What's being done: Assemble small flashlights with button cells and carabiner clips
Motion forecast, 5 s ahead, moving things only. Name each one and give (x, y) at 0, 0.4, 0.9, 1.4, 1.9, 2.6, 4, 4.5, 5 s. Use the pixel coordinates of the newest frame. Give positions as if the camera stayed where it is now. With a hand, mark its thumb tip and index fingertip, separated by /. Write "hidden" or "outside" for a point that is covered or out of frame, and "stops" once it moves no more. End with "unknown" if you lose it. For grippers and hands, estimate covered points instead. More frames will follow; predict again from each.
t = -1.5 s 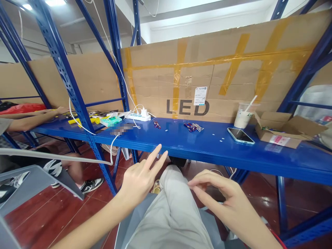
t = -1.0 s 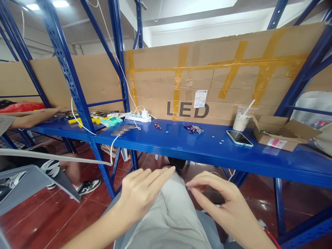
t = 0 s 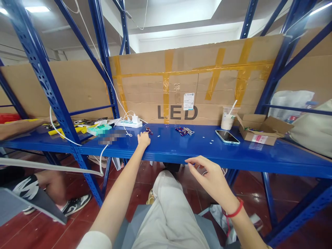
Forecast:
small red flashlight: (149, 131) (149, 131) (158, 135) (168, 138) (165, 132) (166, 133) (166, 132) (164, 135) (165, 137)
left hand: (151, 136)/(149, 133) (153, 136)/(151, 132) (160, 138)/(162, 136) (165, 136)/(166, 135) (164, 132)/(164, 132) (163, 132)/(167, 131) (165, 132)/(166, 136) (163, 132)/(164, 137) (164, 134)/(164, 139)
right hand: (191, 164)/(186, 164) (200, 168)/(195, 168) (220, 168)/(214, 168) (216, 168)/(210, 169) (217, 168)/(212, 168) (174, 141)/(174, 134) (169, 130)/(167, 130) (165, 137)/(164, 134) (165, 138)/(166, 142)

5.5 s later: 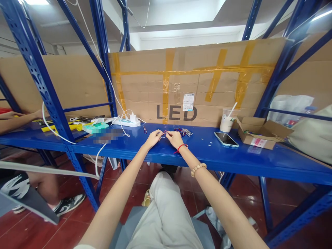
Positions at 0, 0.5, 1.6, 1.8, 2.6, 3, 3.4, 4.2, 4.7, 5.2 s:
right hand: (165, 133)/(165, 136) (164, 133)/(166, 136) (173, 135)/(175, 135) (173, 135)/(175, 135) (167, 131)/(166, 136) (166, 130)/(166, 134) (167, 130)/(166, 131) (168, 131)/(166, 132) (170, 129)/(169, 130) (168, 130)/(170, 131)

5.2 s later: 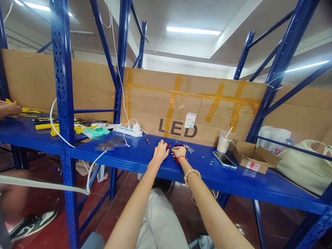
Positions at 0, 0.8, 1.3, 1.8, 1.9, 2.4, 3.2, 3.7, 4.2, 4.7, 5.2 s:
small red flashlight: (168, 147) (169, 148) (191, 143) (187, 142) (191, 141) (191, 138) (185, 146) hidden hidden hidden hidden
small red flashlight: hidden hidden (180, 151) (180, 151) (180, 151) (180, 151) (180, 151) (180, 151) (175, 150) (176, 146) (173, 151)
left hand: (168, 148)/(167, 148) (173, 148)/(168, 152) (168, 146)/(168, 148) (168, 147)/(168, 149) (168, 148)/(168, 149) (171, 147)/(171, 147) (170, 144)/(171, 142) (170, 143)/(169, 145) (172, 147)/(172, 148) (172, 148)/(173, 149) (173, 150)/(173, 151)
right hand: (172, 144)/(173, 145) (170, 143)/(170, 146) (190, 139)/(187, 140) (186, 142)/(186, 142) (190, 142)/(189, 141) (190, 141)/(188, 140) (186, 144)/(186, 144) (182, 148)/(179, 146) (173, 149)/(174, 150) (174, 145)/(174, 145) (173, 150)/(173, 150)

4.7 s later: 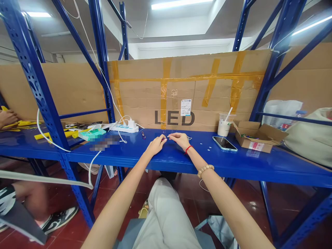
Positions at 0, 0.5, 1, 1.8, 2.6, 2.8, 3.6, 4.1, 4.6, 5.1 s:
small red flashlight: (168, 138) (164, 143) (166, 142) (164, 139) (162, 142) (162, 141) (165, 140) (165, 141) (162, 141) (161, 141)

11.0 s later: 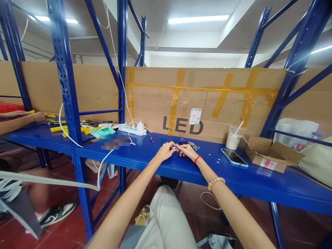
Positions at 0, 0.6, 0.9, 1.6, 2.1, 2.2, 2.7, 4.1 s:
right hand: (174, 144)/(177, 152) (176, 146)/(175, 147) (176, 146)/(176, 146) (178, 144)/(178, 148) (177, 142)/(177, 143) stops

